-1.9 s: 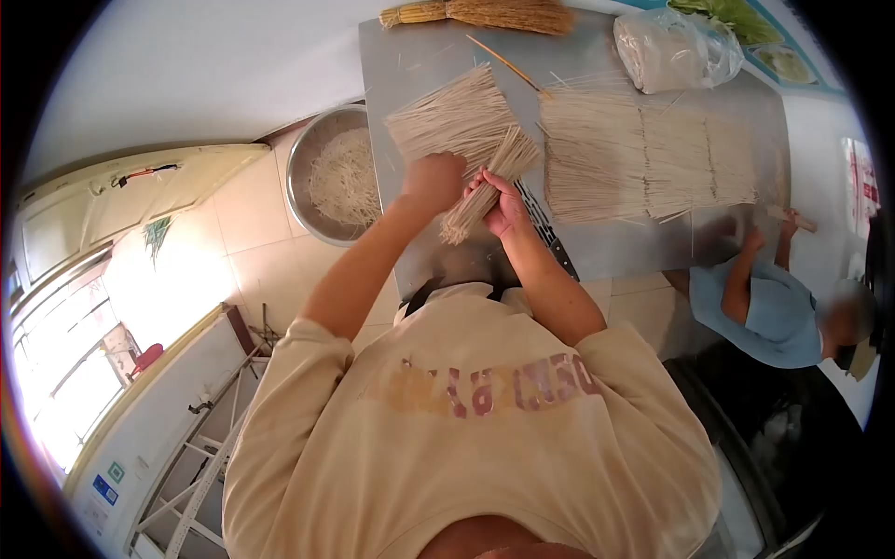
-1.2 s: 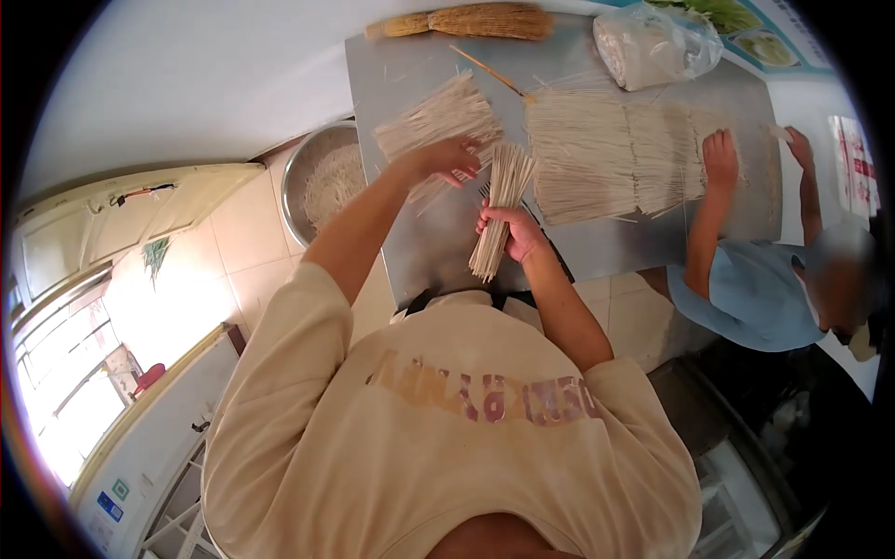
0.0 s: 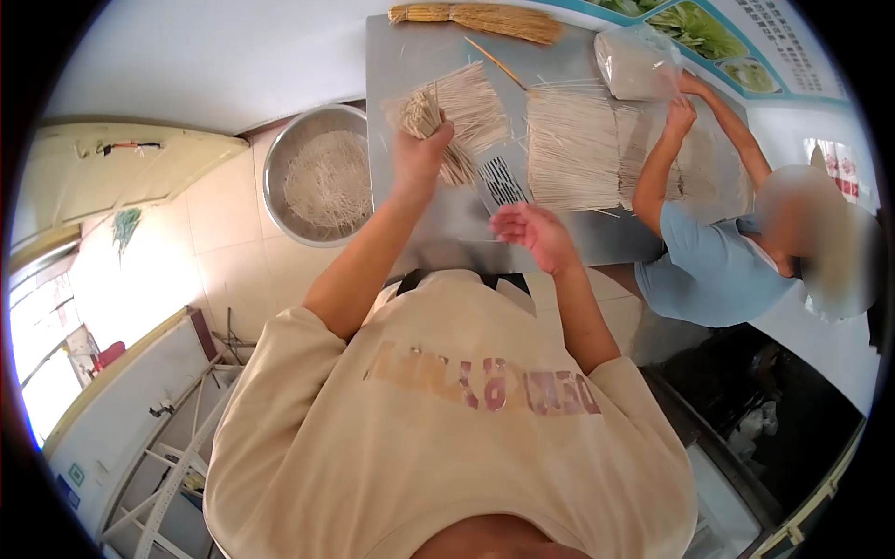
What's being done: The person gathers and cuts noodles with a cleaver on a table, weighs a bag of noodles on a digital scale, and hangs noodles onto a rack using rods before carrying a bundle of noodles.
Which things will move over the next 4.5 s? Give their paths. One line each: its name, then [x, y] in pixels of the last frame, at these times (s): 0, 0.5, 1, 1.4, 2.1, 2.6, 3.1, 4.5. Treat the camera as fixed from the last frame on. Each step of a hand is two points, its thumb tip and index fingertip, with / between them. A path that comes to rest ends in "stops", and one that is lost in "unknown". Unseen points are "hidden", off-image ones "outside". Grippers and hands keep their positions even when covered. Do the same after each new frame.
bundle of dried noodles: [436, 136] [496, 175] [490, 199] [536, 189] [549, 210] [571, 215] [658, 151] [658, 53]
left hand: [454, 126]/[447, 116] [500, 225]/[520, 223] [497, 231]/[518, 185] [546, 217]/[562, 147] [523, 252]/[546, 244] [528, 213]/[551, 240] [538, 152]/[563, 162] [570, 139]/[566, 142]
right hand: [524, 206]/[502, 211] [498, 145]/[467, 149] [479, 214]/[473, 189] [516, 184]/[518, 162] [608, 183]/[541, 160] [580, 187]/[578, 178] [669, 132]/[669, 130] [682, 62]/[680, 59]

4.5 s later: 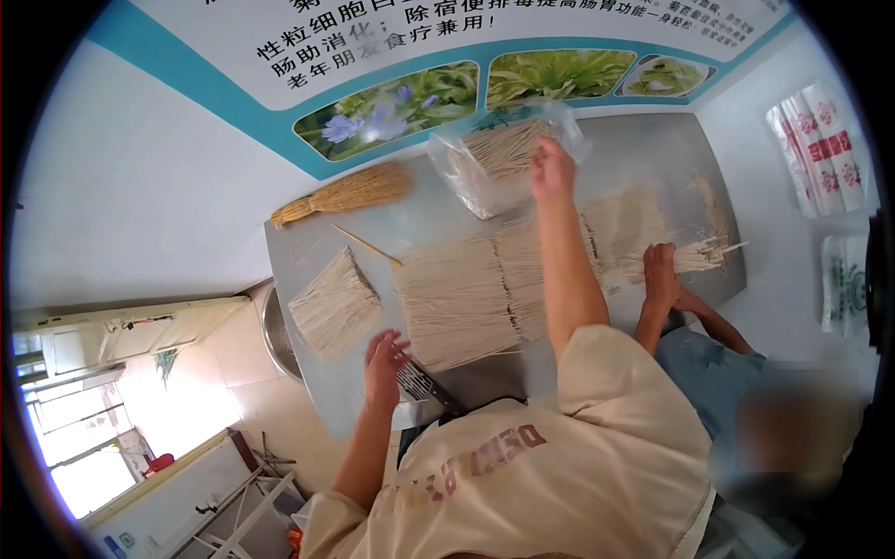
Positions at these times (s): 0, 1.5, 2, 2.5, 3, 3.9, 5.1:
bundle of dried noodles: hidden hidden hidden hidden [334, 328] [324, 308] [362, 349]
cleaver with striped blade: [422, 383] [422, 383] [422, 383] [422, 383] [404, 370] [363, 354] [360, 353]
clear plastic bag of noodles: [503, 162] [523, 158] [518, 164] [515, 155] stops
left hand: [388, 336]/[396, 333] [481, 153]/[469, 133] [479, 179]/[474, 122] [454, 269]/[464, 253] [339, 372]/[314, 345] [320, 318]/[312, 302] [348, 312]/[363, 295]
right hand: [542, 139]/[543, 134] [555, 156]/[544, 151] [569, 173]/[561, 123] [495, 228]/[495, 222] [429, 397]/[427, 376] [379, 369]/[377, 370] [357, 338]/[358, 335]

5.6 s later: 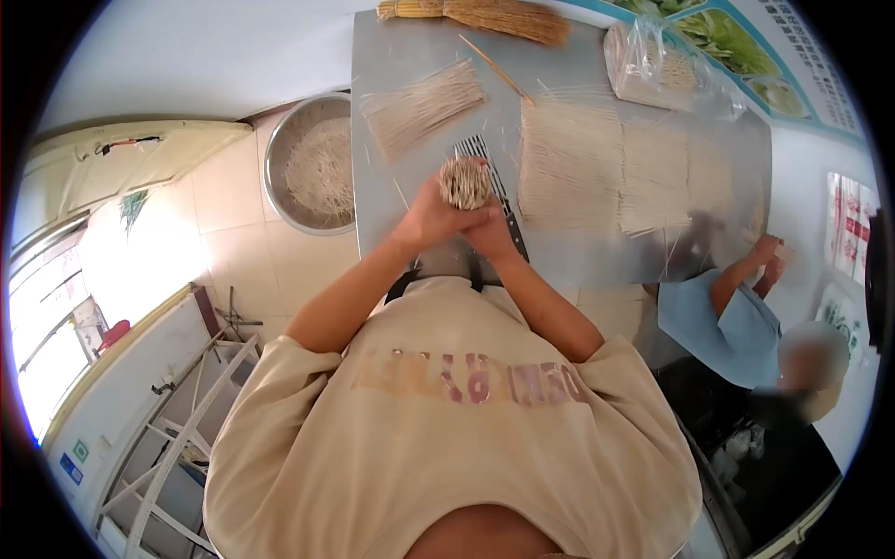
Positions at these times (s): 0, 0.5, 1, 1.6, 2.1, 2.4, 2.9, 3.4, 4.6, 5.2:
bundle of dried noodles: [466, 186] [461, 223] [473, 233] [437, 214] [525, 146] [530, 174] [543, 238] [549, 234] [533, 169] [523, 229]
left hand: [493, 218]/[485, 170] [490, 239]/[483, 214] [485, 283]/[510, 278] [458, 233]/[454, 180] [517, 202]/[479, 124] [511, 229]/[505, 198] [528, 260]/[551, 264] [523, 267]/[559, 262] [525, 237]/[493, 176] [507, 274]/[541, 262]
right hand: [452, 212]/[456, 184] [473, 249]/[470, 219] [464, 212]/[448, 208] [426, 235]/[422, 204] [512, 122]/[511, 112] [584, 148]/[534, 136] [574, 191]/[516, 179] [573, 188]/[528, 172] [515, 142]/[524, 133] [537, 165]/[506, 139]

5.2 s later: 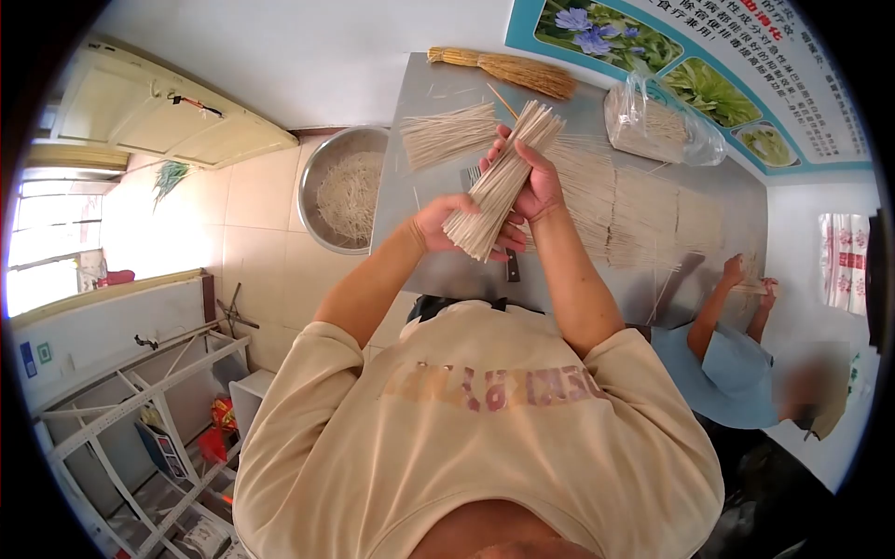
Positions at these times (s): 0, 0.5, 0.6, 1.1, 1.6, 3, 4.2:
bundle of dried noodles: [505, 182] [502, 178] [504, 177] [514, 168] [501, 175] [496, 182] [579, 168]
left hand: [489, 211]/[520, 220] [490, 208]/[507, 209] [493, 213]/[507, 209] [493, 216]/[507, 207] [475, 209]/[507, 215] [484, 217]/[497, 213] [557, 194]/[554, 185]
right hand: [520, 142]/[502, 130] [528, 135]/[494, 132] [525, 134]/[494, 132] [549, 130]/[506, 124] [524, 136]/[491, 130] [538, 146]/[486, 140] [614, 155]/[575, 132]

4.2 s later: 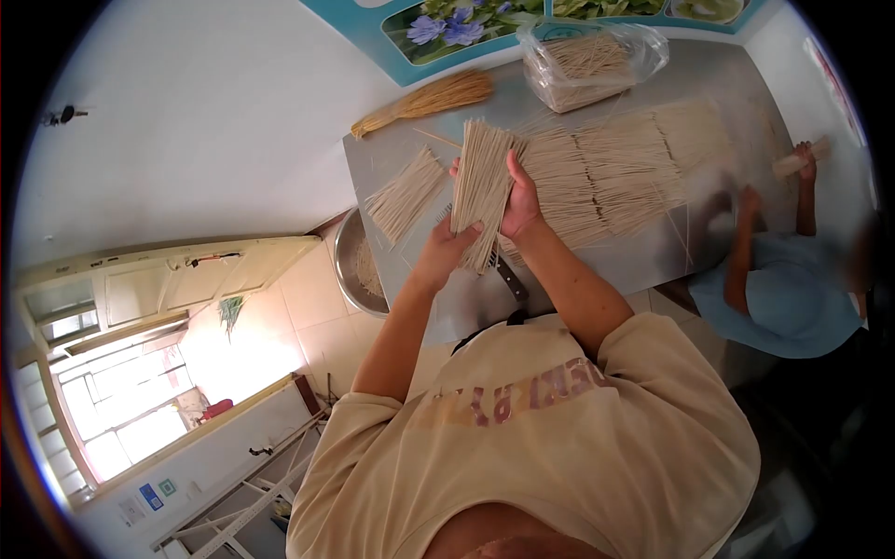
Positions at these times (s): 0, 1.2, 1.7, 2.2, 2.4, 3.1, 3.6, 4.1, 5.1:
bundle of dried noodles: [481, 193] [507, 171] [509, 157] [580, 58] [584, 52] [578, 41] hidden hidden hidden
bundle of dried noodles: [406, 193] [406, 193] [406, 193] [406, 193] [406, 193] [406, 193] [406, 193] [412, 190] [447, 217]
cleaver with striped blade: [502, 267] [502, 267] [502, 267] [502, 267] [502, 267] [502, 267] [469, 242] [479, 274] [444, 224]
left hand: [481, 225]/[483, 212] [446, 197]/[476, 184] [431, 199]/[462, 191] [396, 258]/[420, 255] [393, 268]/[418, 263] [407, 255]/[422, 253] [438, 285]/[429, 277] [413, 238]/[389, 216] [423, 230]/[417, 216]
right hand: [517, 150]/[471, 152] [500, 149]/[503, 142] [514, 134]/[515, 132] [594, 44]/[591, 44] [600, 39]/[597, 38] [608, 82]/[605, 80] [505, 293]/[511, 266] [535, 303]/[535, 288] [475, 263]/[480, 260]

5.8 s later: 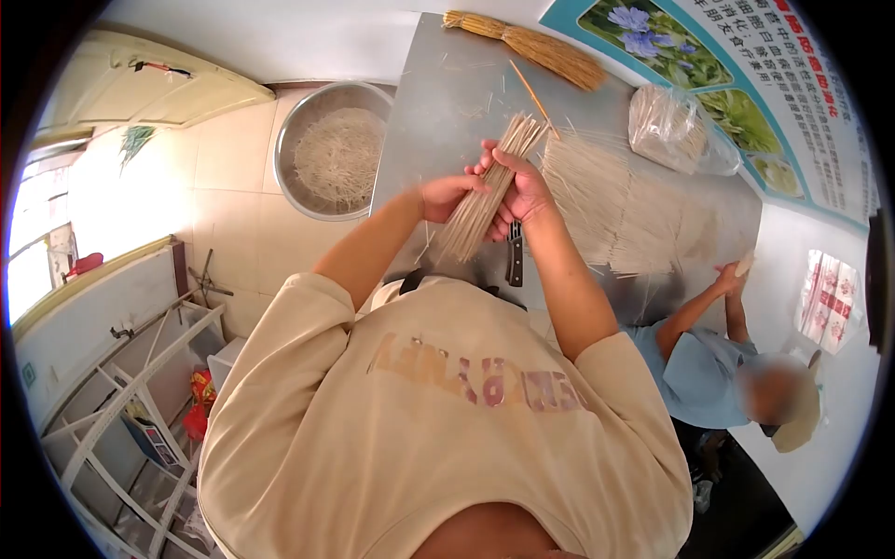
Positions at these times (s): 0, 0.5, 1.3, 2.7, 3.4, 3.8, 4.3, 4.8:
bundle of dried noodles: [491, 189] [495, 161] [511, 203] [554, 126] [531, 224] [550, 241] [576, 254] [602, 268]
left hand: [490, 181]/[508, 198] [512, 170]/[501, 148] [508, 236]/[514, 235] [538, 134]/[521, 77] [512, 288]/[536, 285] [543, 280]/[540, 269] [581, 318]/[591, 310] [612, 322]/[623, 311]
right hand: [500, 150]/[485, 145] [481, 173]/[485, 161] [501, 178]/[485, 182] [564, 106]/[555, 102] [625, 232]/[547, 178] [576, 219]/[569, 219] [661, 255]/[605, 222] unknown

